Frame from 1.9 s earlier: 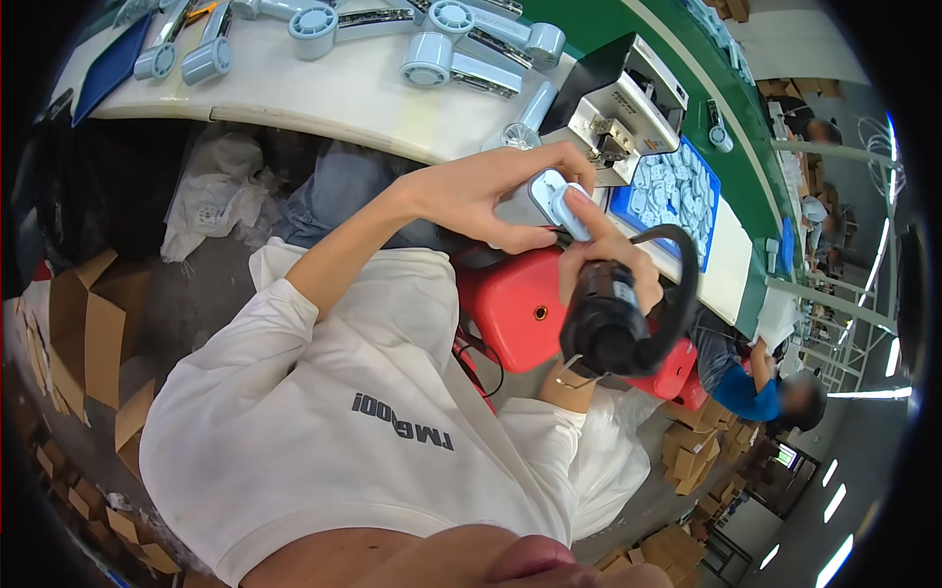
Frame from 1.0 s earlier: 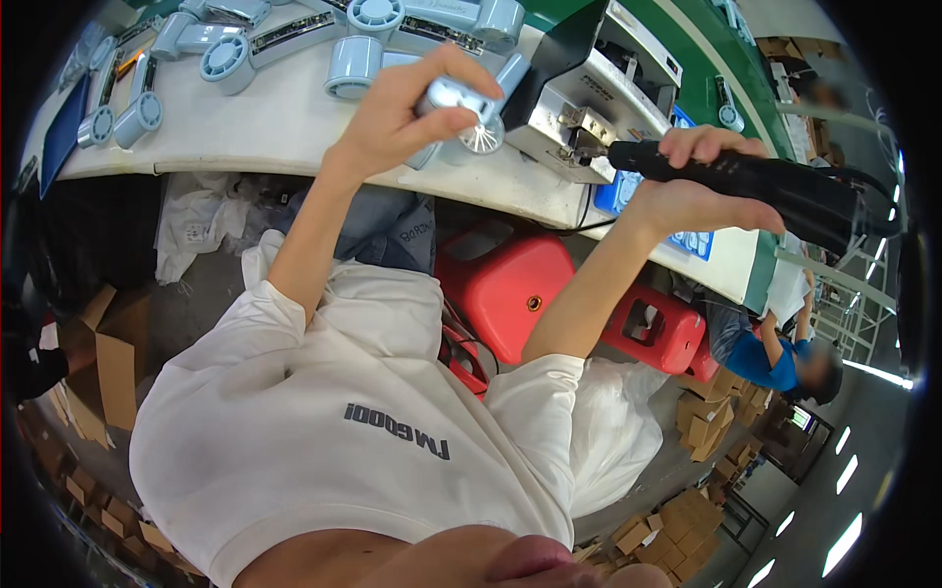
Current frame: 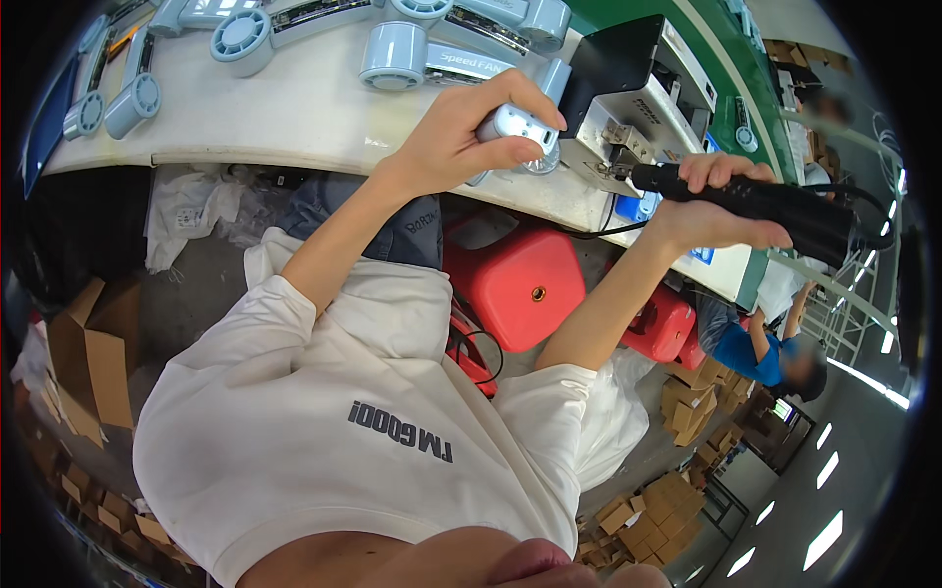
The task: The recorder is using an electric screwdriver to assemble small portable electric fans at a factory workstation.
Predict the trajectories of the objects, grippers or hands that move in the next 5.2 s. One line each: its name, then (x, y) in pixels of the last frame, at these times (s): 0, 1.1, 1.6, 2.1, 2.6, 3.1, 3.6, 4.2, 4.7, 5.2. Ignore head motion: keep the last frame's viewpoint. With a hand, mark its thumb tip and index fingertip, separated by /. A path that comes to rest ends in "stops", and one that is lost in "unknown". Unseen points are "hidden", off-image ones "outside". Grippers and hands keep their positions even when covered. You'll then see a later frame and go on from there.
black electric screwdriver: (751, 203) (751, 126) (739, 124) (793, 233) (750, 201) (794, 246) (753, 156) (748, 145) (792, 312) (684, 243)
light blue handheld fan: (503, 140) (519, 138) (517, 137) (511, 142) (508, 141) (516, 137) (523, 142) (522, 141) (498, 139) outside
small light blue end cap: (525, 128) (544, 132) (542, 132) (535, 135) (532, 134) (541, 134) (545, 139) (546, 137) (518, 135) outside
left hand: (537, 153)/(547, 123) (555, 171)/(562, 123) (555, 181)/(560, 120) (541, 190)/(562, 129) (538, 169)/(549, 127) (547, 179)/(555, 131) (555, 181)/(563, 139) (556, 184)/(561, 136) (526, 174)/(533, 140) outside
right hand: (792, 264)/(747, 168) (878, 380)/(849, 92) (887, 353)/(832, 73) (845, 371)/(834, 213) (790, 269)/(748, 167) (854, 449)/(895, 259) unknown

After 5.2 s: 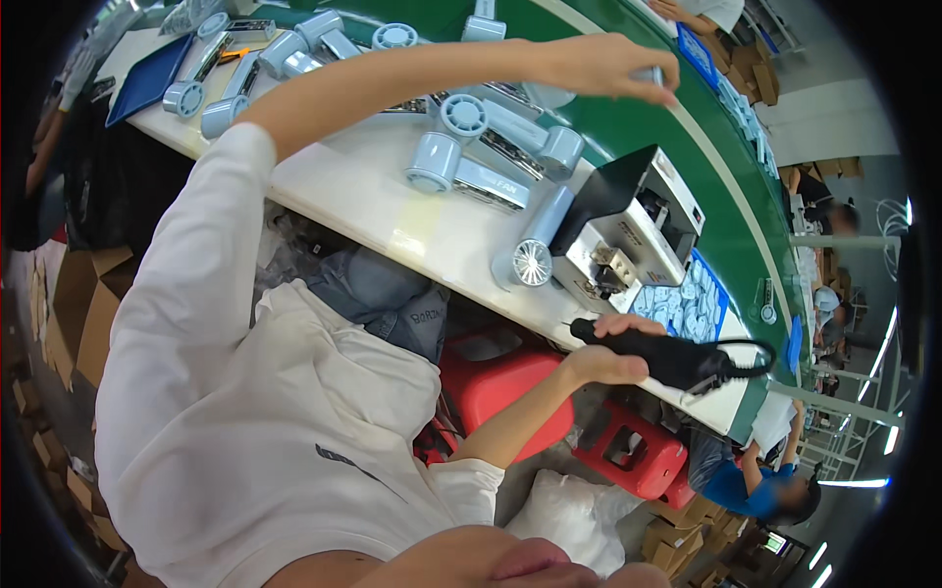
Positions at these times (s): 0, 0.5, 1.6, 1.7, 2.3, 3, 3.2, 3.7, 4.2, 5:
black electric screwdriver: (655, 354) (654, 368) (701, 326) (703, 328) (707, 348) (621, 383) (609, 386) (741, 370) (719, 301) (694, 244)
light blue handheld fan: (603, 81) (493, 44) hidden hidden hidden hidden hidden hidden hidden hidden
light blue handheld fan: (483, 21) (483, 21) (531, 254) (525, 259) (529, 308) (496, 331) (498, 331) (510, 248) (514, 252) (521, 254)
small light blue end cap: hidden hidden hidden hidden (680, 329) (541, 331) (534, 332) (525, 247) (527, 249) (533, 251)
left hand: (674, 111)/(665, 93) (535, 33)/(507, 0) (541, 283)/(562, 229) (537, 288)/(560, 235) (553, 338)/(575, 307) (521, 351)/(560, 326) (502, 366)/(554, 329) (534, 282)/(544, 245) (533, 279)/(542, 251) (535, 289)/(548, 250)
right hand: (647, 374)/(641, 323) (640, 381)/(639, 330) (675, 328)/(685, 335) (676, 331)/(686, 337) (676, 336)/(693, 338) (531, 361)/(577, 351) (527, 360)/(568, 352) (781, 425)/(771, 334) (753, 341)/(729, 259) (835, 440)/(776, 172)

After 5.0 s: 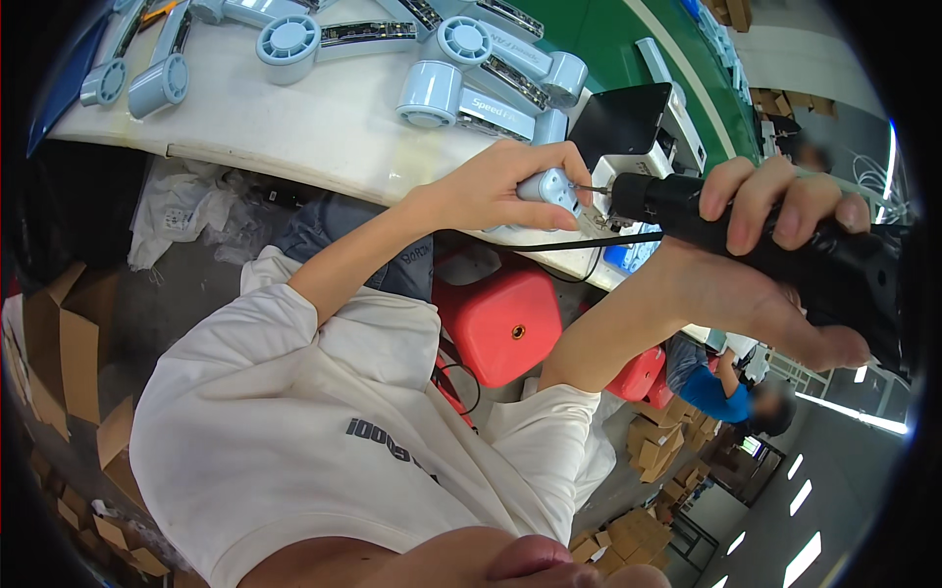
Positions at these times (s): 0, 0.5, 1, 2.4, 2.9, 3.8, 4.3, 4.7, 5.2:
black electric screwdriver: (765, 238) (755, 221) (764, 266) (771, 284) (755, 237) (756, 324) (667, 280) (675, 281) (667, 257)
light blue handheld fan: (540, 191) (542, 191) (544, 192) (547, 193) (548, 195) (529, 189) outside outside hidden
left hand: (569, 234)/(575, 190) (570, 239)/(575, 192) (568, 258)/(585, 195) (567, 237)/(579, 197) (571, 235)/(581, 203) (558, 230)/(567, 199) outside outside (575, 19)/(591, 14)
right hand: (844, 415)/(848, 217) (846, 392)/(833, 189) (825, 437)/(846, 261) (837, 452)/(862, 285) (845, 423)/(841, 203) (770, 406)/(772, 291) (679, 302)/(667, 242) (684, 301)/(666, 244) (683, 272)/(663, 228)

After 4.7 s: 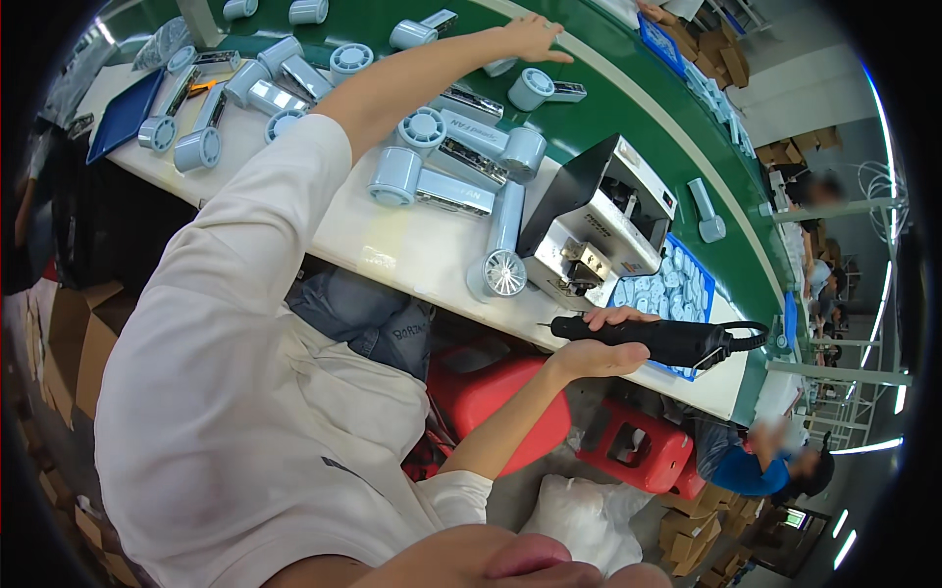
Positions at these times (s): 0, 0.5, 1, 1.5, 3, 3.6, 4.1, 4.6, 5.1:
black electric screwdriver: (648, 340) (637, 315) (650, 332) (653, 334) (645, 332) (646, 324) (682, 342) (667, 314) (660, 334)
light blue fan with open handle: (542, 90) (544, 82) (337, 11) hidden (332, 198) stops
light blue handheld fan: hidden (359, 13) (359, 13) (359, 13) (379, 40) (421, 13) (418, 138) (480, 255) (474, 274)
left hand: (570, 63)/(559, 32) (546, 103)/(563, 95) (305, 19)/(320, 3) (328, 8)/(336, 4) (413, 71)/(405, 44) outside (429, 74)/(500, 54) (512, 288)/(518, 247) (510, 342)/(525, 275)
right hand: (653, 356)/(639, 304) (651, 325)/(634, 288) (664, 341)/(651, 298) (665, 344)/(653, 301) (650, 347)/(644, 302) (654, 336)/(643, 295) (674, 305)/(672, 318) (642, 330)/(656, 336) (591, 328)/(620, 326)

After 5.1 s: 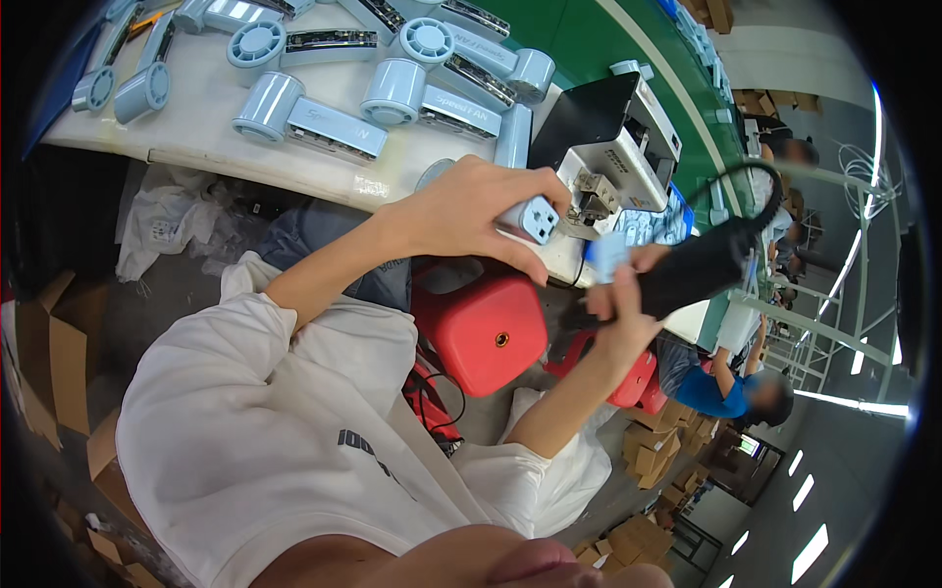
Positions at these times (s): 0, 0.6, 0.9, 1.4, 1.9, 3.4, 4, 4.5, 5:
black electric screwdriver: (680, 276) (707, 269) (723, 250) (711, 233) (749, 215) (725, 257) (708, 229) (741, 279) (710, 197)
light blue handheld fan: (500, 206) (509, 209) (501, 189) (503, 185) stops
small light blue end cap: (609, 257) (531, 210) (520, 189) (525, 185) (532, 187) (519, 182) (517, 182) (526, 185) (530, 183)
left hand: (540, 279)/(551, 207) (548, 242)/(559, 204) (536, 224)/(536, 188) (535, 220)/(542, 180) (537, 227)/(546, 184) (532, 214)/(538, 172) (527, 209)/(537, 173) (533, 232)/(543, 182) (544, 227)/(549, 180)
right hand: (614, 264)/(640, 263) (752, 301)/(708, 230) (760, 293)/(735, 217) (749, 270)/(715, 191) (857, 393)/(842, 184) (769, 321)/(739, 234) (750, 278)/(703, 200) (834, 416)/(825, 296) (863, 365)/(817, 147)

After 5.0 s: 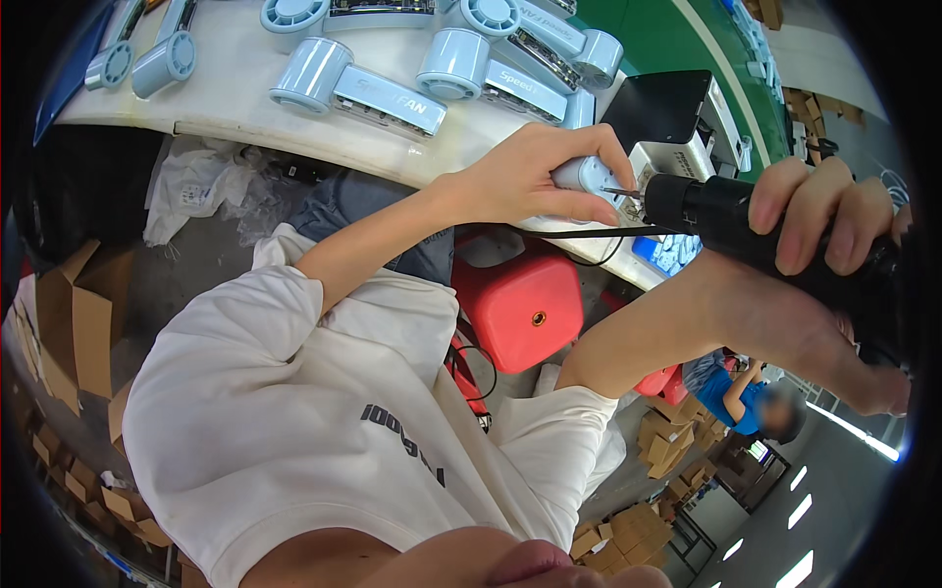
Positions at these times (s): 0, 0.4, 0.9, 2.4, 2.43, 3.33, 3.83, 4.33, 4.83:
black electric screwdriver: (787, 243) (779, 244) (798, 260) (709, 278) (705, 267) (693, 224) (749, 298) (619, 270) (770, 330)
light blue handheld fan: (577, 179) (578, 181) (580, 180) outside outside hidden hidden hidden hidden
light blue handheld fan: hidden hidden hidden outside outside (584, 168) (580, 185) stops
small light blue end cap: hidden hidden hidden hidden hidden hidden (714, 254) (598, 182) (599, 180)
left hand: (609, 230)/(619, 180) (610, 227)/(616, 184) (605, 230)/(615, 178) outside outside (608, 211)/(628, 144) (605, 221)/(620, 179) (601, 228)/(614, 165) (609, 212)/(610, 183)
right hand: (877, 444)/(894, 231) (855, 457)/(889, 232) (848, 451)/(885, 232) (696, 300)/(696, 232) (695, 297)/(694, 234) (671, 221)/(685, 226) (713, 243)/(726, 249) (589, 217)/(624, 191) (799, 376)/(790, 303)

